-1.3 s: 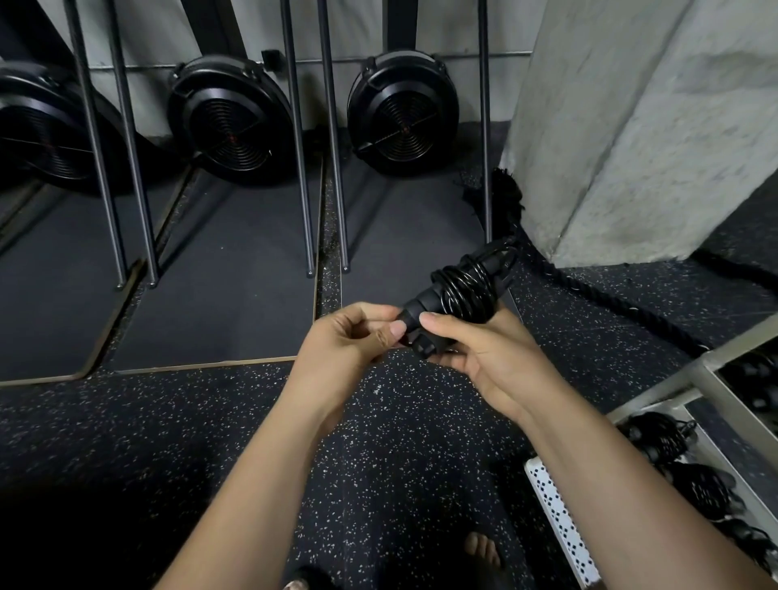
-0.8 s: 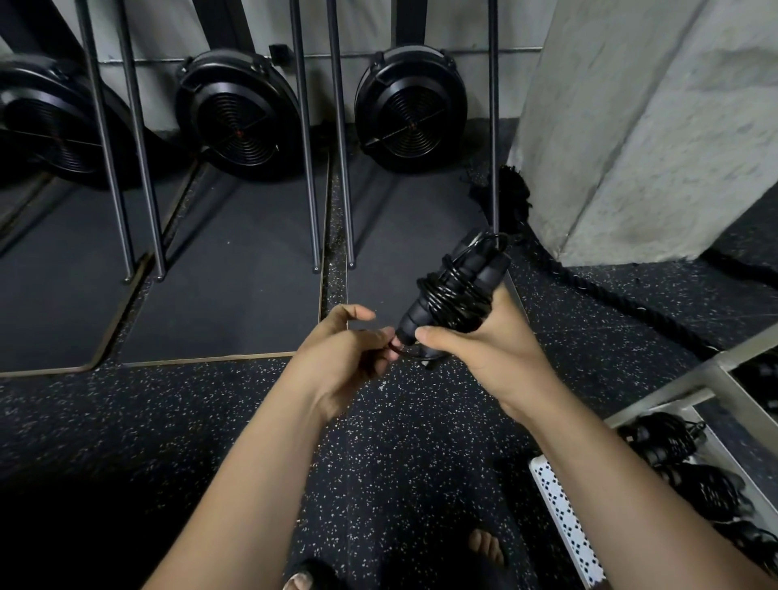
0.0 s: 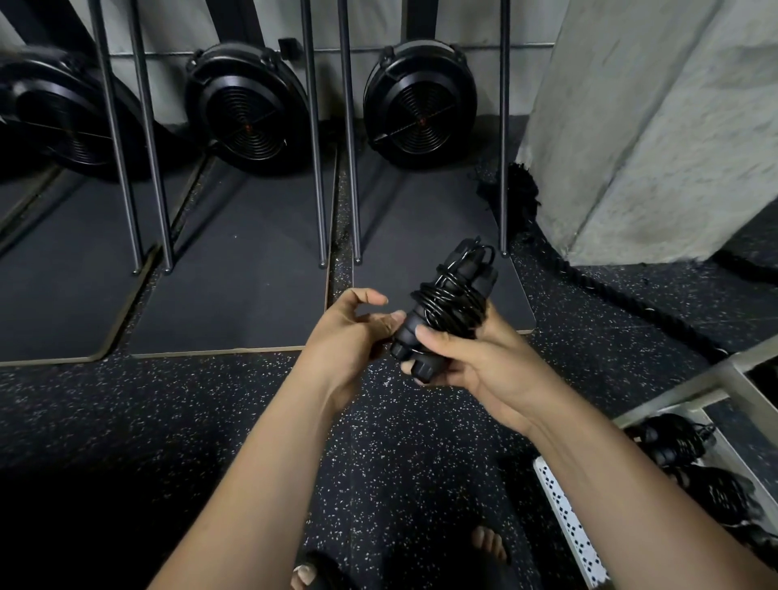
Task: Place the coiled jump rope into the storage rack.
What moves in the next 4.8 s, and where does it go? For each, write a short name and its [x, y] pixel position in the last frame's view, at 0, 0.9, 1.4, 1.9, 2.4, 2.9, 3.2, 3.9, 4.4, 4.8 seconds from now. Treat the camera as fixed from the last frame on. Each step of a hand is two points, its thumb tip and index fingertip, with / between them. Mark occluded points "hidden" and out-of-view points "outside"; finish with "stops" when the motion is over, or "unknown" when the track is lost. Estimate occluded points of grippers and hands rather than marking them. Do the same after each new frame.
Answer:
coiled black jump rope: [447, 308] [430, 315] [434, 312] [438, 301] [426, 310] [412, 336] [407, 349] [384, 349] [385, 347] [404, 342]
left hand: [397, 319]/[387, 301] [378, 341]/[385, 310] [391, 328]/[391, 302] [399, 304]/[401, 288] [382, 330]/[395, 295] [381, 333]/[391, 299] [377, 311]/[387, 293] [371, 263]/[383, 297] [379, 263]/[385, 283] [396, 280]/[398, 302]
right hand: [419, 340]/[429, 301] [405, 350]/[406, 322] [413, 349]/[409, 336] [412, 359]/[419, 314] [417, 393]/[421, 310] [405, 406]/[405, 359] [420, 402]/[410, 351] [400, 374]/[383, 397] [393, 404]/[377, 382] [415, 413]/[422, 348]

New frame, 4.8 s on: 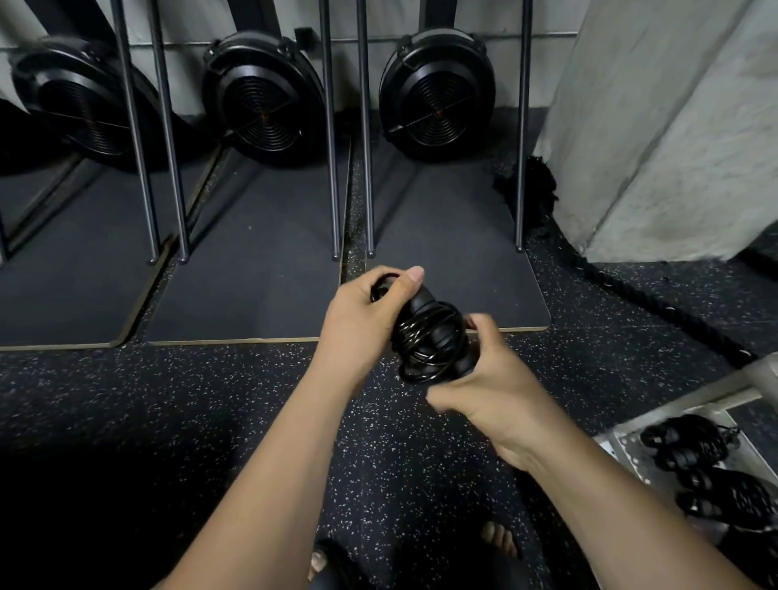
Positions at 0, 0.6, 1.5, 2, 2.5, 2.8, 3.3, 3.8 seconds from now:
coiled black jump rope: [425, 333] [491, 371] outside outside outside outside outside outside
left hand: [419, 270]/[420, 292] [478, 263]/[485, 291] outside outside outside outside outside outside
right hand: [435, 405]/[443, 340] [478, 378]/[472, 356] outside outside outside outside outside outside

